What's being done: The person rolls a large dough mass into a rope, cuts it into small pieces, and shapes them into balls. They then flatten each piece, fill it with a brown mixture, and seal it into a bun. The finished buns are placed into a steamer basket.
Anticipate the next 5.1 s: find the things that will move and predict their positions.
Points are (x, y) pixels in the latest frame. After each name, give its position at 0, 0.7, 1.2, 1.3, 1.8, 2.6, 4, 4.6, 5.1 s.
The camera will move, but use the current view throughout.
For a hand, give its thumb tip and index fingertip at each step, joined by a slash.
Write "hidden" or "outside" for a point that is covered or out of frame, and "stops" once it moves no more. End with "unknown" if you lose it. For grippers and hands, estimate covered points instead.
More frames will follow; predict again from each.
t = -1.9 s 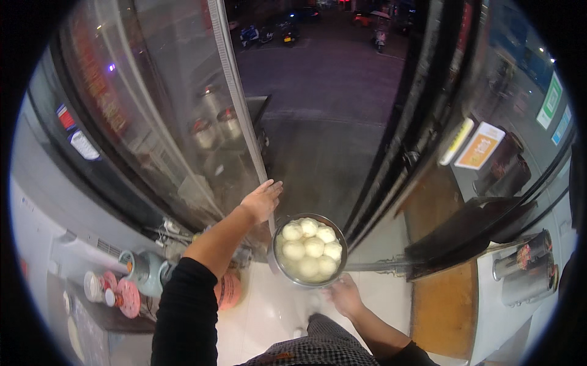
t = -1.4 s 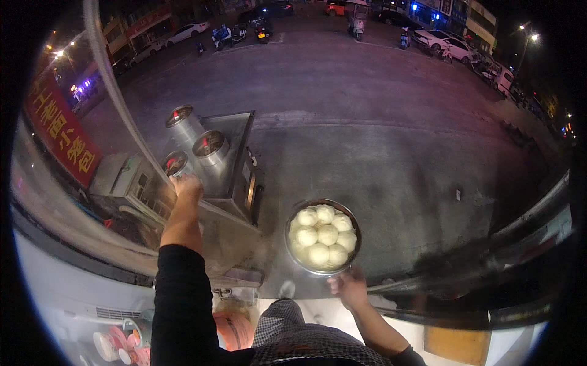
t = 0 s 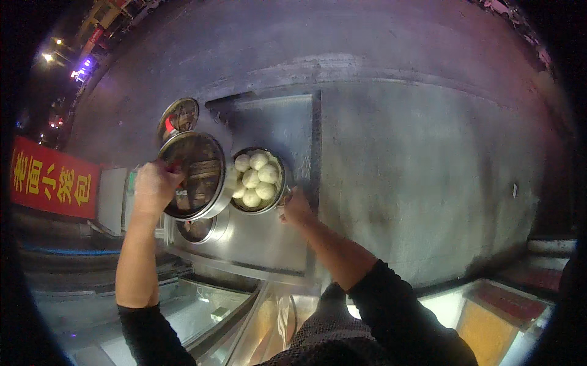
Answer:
lidded steamer tier with red knob: (194, 176) (239, 172) hidden hidden hidden hidden hidden hidden hidden
left hand: (177, 174)/(170, 173) (246, 158)/(233, 159) outside outside unknown
right hand: (285, 192)/(290, 193) (390, 339)/(399, 328) outside outside unknown

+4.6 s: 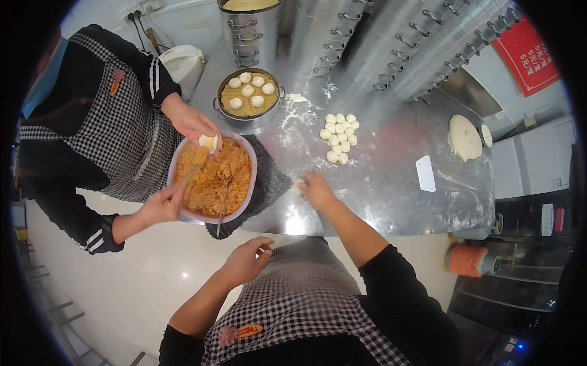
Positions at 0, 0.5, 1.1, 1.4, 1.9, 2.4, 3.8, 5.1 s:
small dough piece: (298, 186) (284, 215) (264, 214) (286, 191) (285, 184) (238, 174) (238, 172) (239, 189)
metal fork: (224, 203) (224, 203) (224, 203) (224, 202) (224, 199) (225, 197) (225, 189) hidden
left hand: (270, 254)/(270, 243) (284, 219)/(280, 216) (229, 241)/(214, 226) (222, 205)/(217, 196) (230, 216)/(228, 205) (217, 209)/(221, 211) (214, 206)/(215, 203) (227, 191)/(229, 190)
right hand: (303, 184)/(304, 182) (286, 211)/(284, 210) (264, 212)/(258, 212) (282, 192)/(273, 187) (281, 179)/(277, 177) (241, 185)/(232, 165) (246, 165)/(234, 161) (240, 190)/(230, 184)

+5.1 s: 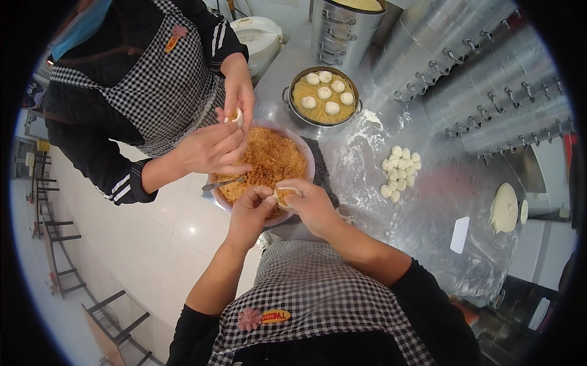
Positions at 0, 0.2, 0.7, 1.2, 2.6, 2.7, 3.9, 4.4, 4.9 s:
small dough piece: (285, 197) (284, 198) (284, 203) (284, 202) (288, 218) (289, 220) (297, 236) (332, 172) (310, 96)
left hand: (273, 196)/(275, 194) (274, 199)/(275, 198) (275, 203)/(275, 201) (275, 203)/(274, 200) (280, 218)/(283, 212) (281, 220)/(283, 213) (287, 235)/(292, 224) (317, 163)/(324, 147) (304, 101)/(304, 88)
right hand: (286, 198)/(277, 188) (286, 199)/(276, 185) (284, 204)/(270, 176) (280, 206)/(272, 187) (285, 216)/(271, 209) (284, 219)/(270, 210) (288, 198)/(278, 220) (338, 162)/(331, 158) (319, 132)/(320, 103)

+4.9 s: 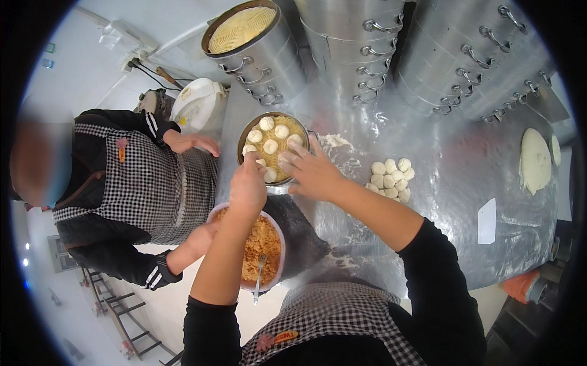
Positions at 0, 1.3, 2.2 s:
small dough piece: hidden (392, 215) (330, 288)
left hand: (261, 170)/(256, 157) (252, 266)/(251, 256) (324, 282)/(328, 267)
right hand: (290, 192)/(281, 162) (394, 207)/(397, 206) (331, 263)/(331, 259)

